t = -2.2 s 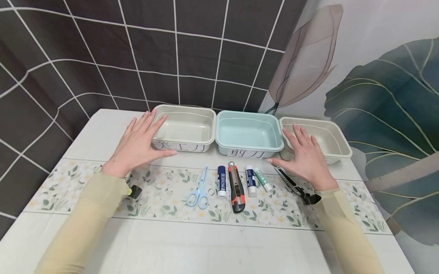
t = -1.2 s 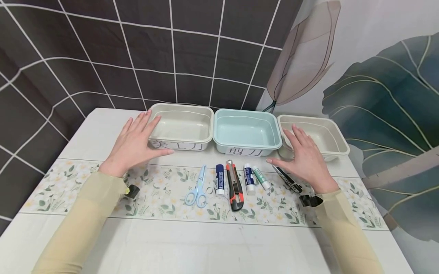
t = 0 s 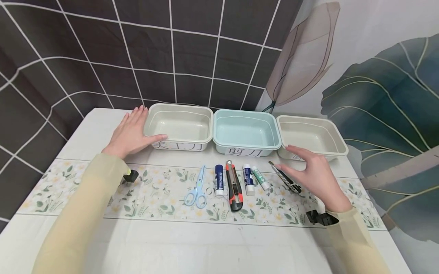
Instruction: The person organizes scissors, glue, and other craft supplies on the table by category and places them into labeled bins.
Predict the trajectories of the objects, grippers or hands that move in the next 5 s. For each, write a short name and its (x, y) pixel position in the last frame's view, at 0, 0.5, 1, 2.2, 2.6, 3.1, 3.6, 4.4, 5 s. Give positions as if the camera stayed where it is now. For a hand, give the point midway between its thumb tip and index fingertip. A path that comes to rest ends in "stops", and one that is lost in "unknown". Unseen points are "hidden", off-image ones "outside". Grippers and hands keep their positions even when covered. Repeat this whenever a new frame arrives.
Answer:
slim black and silver utility knife: (285, 178) (285, 178) (284, 178) (283, 176) (283, 172) (277, 166) (246, 150) (192, 119) (176, 120)
right hand: (286, 157) (289, 168) (290, 178) (292, 179) (290, 176) (283, 170) (253, 154) (200, 123) (184, 122)

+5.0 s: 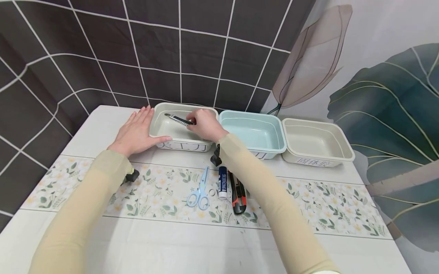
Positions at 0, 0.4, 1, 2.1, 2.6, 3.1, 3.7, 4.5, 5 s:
slim black and silver utility knife: (181, 120) (185, 133) stops
right hand: (189, 122) (189, 120) (191, 114) (232, 138) (241, 165) (237, 187) (236, 191) (233, 184) (235, 180)

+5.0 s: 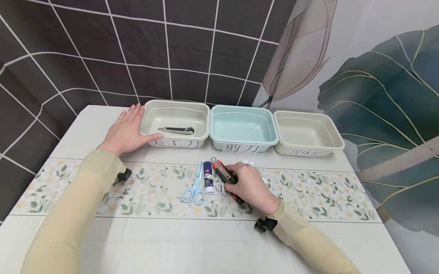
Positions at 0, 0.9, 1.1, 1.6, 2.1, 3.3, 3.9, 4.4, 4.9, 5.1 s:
red and black utility knife: (228, 181) (216, 144) (206, 130) (190, 102) (178, 111) (179, 123) stops
right hand: (229, 175) (218, 140) (208, 126) (192, 99) (182, 110) (182, 103) (195, 118) (204, 138) (211, 157) (212, 163)

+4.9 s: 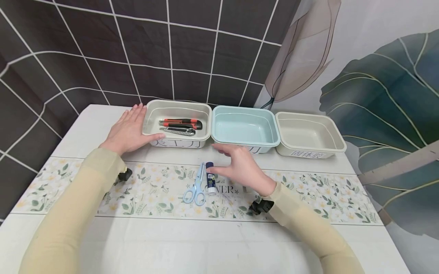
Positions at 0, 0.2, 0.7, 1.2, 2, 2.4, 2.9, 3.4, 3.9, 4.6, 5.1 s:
light blue scissors: (196, 186) (196, 186) (196, 186) (196, 186) (196, 185) (194, 185) (184, 190) (187, 190) (194, 193) (206, 173) (236, 126)
thick dark blue glue stick: (211, 177) (211, 177) (211, 177) (211, 177) (217, 176) (228, 176) (238, 177) stops
right hand: (212, 158) (213, 164) (213, 173) (203, 184) (195, 192) (190, 191) (180, 198) (192, 195) (205, 195) (218, 176) (248, 132)

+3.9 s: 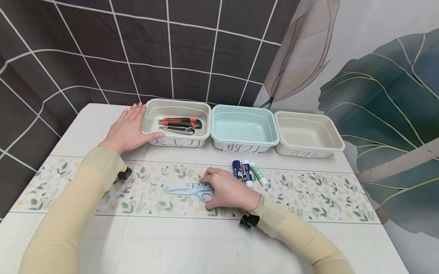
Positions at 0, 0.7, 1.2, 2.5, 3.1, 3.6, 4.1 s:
light blue scissors: (193, 192) (206, 172) (235, 126) (237, 134) stops
right hand: (204, 194) (218, 175) (247, 132) (251, 123) (253, 113) (259, 114) (265, 127)

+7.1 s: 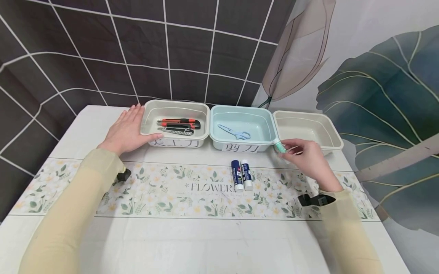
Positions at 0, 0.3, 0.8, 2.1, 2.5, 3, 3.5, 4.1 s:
green and white glue stick: (281, 147) (298, 132) (323, 115) (313, 138) stops
right hand: (285, 149) (303, 134) (327, 116) (334, 112) (333, 105) (314, 111) (293, 127) (270, 149)

